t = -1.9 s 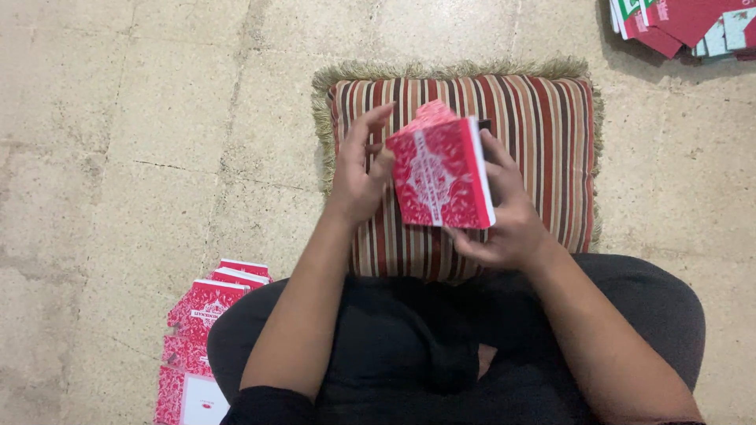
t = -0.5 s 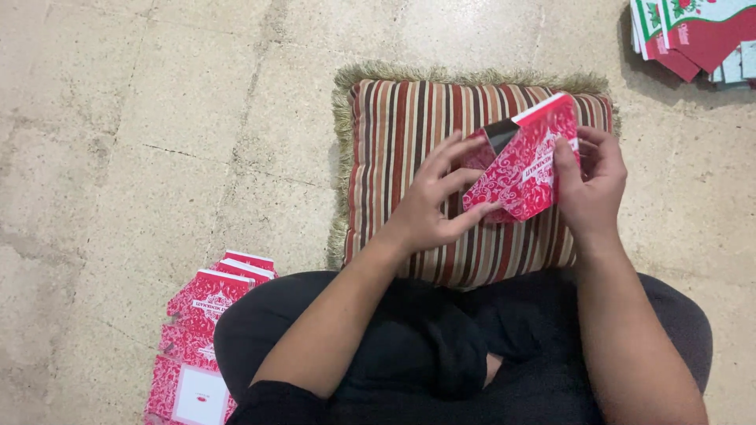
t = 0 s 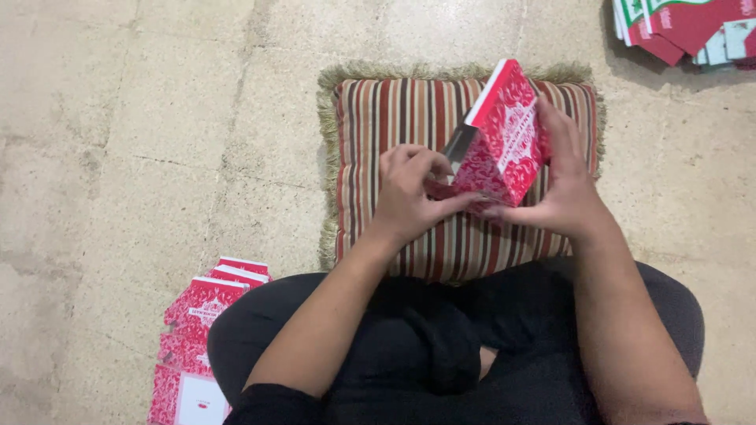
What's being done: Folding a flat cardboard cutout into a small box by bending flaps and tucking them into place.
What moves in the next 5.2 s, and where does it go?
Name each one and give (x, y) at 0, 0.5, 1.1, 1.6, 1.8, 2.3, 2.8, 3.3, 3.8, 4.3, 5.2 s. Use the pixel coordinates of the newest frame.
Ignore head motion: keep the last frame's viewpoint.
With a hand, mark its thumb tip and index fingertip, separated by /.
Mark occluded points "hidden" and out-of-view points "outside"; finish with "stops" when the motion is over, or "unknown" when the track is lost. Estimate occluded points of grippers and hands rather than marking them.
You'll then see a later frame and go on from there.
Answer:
pink patterned cardboard box: (496, 142) (487, 162) (478, 176) (477, 172) (477, 174) (474, 176) (471, 175) (468, 169) (461, 178) (456, 181) (453, 184)
left hand: (476, 202)/(445, 177) (473, 191)/(455, 179) (476, 197)/(456, 188) (478, 200)/(455, 196) (478, 202)/(459, 196) (464, 218)/(458, 198) (457, 214)/(457, 202) (474, 203)/(457, 187) (439, 164)/(427, 161) (428, 178)/(416, 173) (429, 182)/(417, 175)
right hand: (489, 212)/(539, 95) (490, 223)/(502, 121) (489, 235)/(486, 137) (465, 225)/(490, 131) (466, 221)/(490, 133) (473, 216)/(491, 134) (467, 214)/(487, 135) (461, 228)/(480, 136) (454, 247)/(473, 146) (454, 240)/(471, 144) (449, 239)/(466, 145)

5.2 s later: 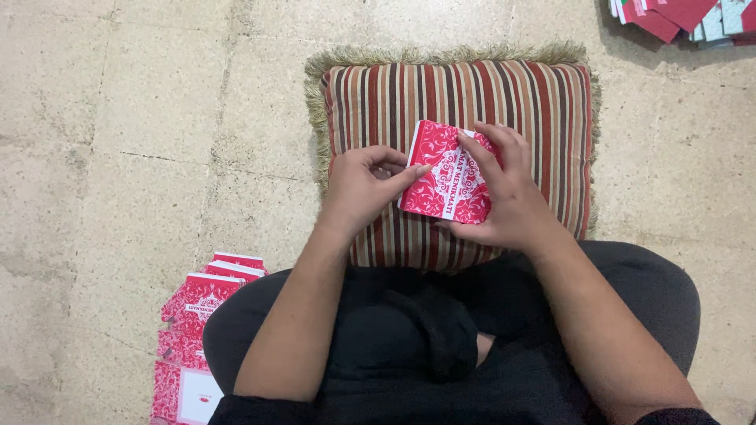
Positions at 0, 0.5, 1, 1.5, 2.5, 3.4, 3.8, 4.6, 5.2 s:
pink patterned cardboard box: (446, 172) (450, 172) (448, 171) (451, 170) (456, 168) (469, 135) (470, 142) (478, 149) (480, 150)
left hand: (421, 171)/(409, 164) (425, 171)/(415, 157) (425, 168)/(414, 148) (426, 164)/(415, 150) (428, 175)/(416, 158) (445, 172)/(420, 116) (447, 185)/(429, 130) (454, 198)/(446, 144) (462, 203)/(440, 160)
right hand: (443, 229)/(458, 132) (443, 225)/(459, 130) (444, 224)/(457, 130) (445, 224)/(459, 128) (450, 223)/(457, 132) (495, 195)/(484, 130) (480, 216)/(480, 129) (484, 207)/(488, 138) (468, 219)/(496, 124)

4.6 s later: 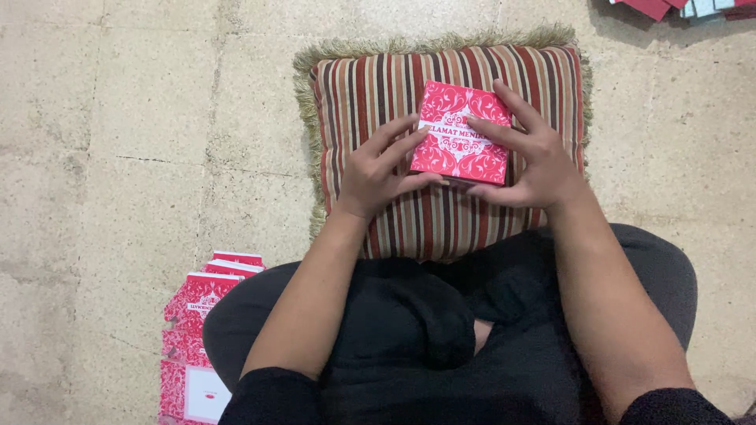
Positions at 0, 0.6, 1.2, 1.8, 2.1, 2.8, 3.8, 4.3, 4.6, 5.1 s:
pink patterned cardboard box: (462, 135) (464, 135) (436, 136) (424, 126) (426, 127) (428, 126) (425, 122) (421, 127) (424, 129) (430, 131)
left hand: (441, 184)/(429, 131) (449, 189)/(425, 147) (434, 196)/(431, 118) (428, 181)/(415, 105) (427, 176)/(417, 109) (432, 179)/(424, 110) (438, 169)/(428, 114) (431, 169)/(418, 101) (441, 178)/(372, 72) (431, 176)/(370, 85)
right hand: (471, 192)/(471, 122) (456, 205)/(478, 108) (443, 194)/(495, 104) (436, 193)/(440, 166) (428, 193)/(442, 175) (430, 189)/(444, 182) (475, 154)/(477, 135) (473, 148)/(481, 108) (456, 151)/(478, 91) (460, 146)/(482, 86)

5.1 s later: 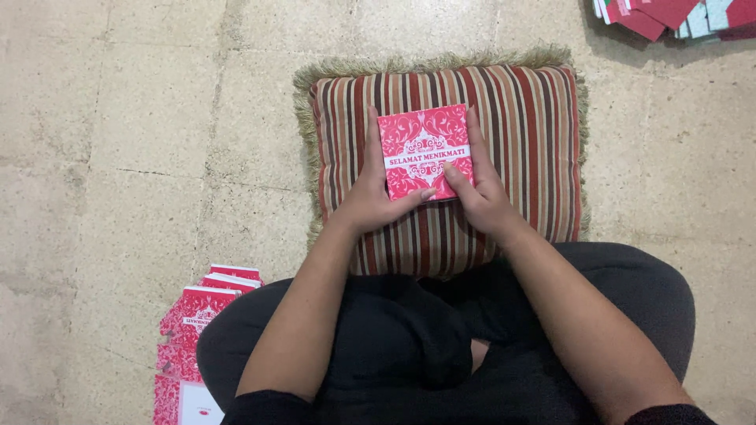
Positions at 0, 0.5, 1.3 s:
left hand: (427, 198)/(366, 108) (431, 211)/(369, 108) (427, 205)/(404, 121)

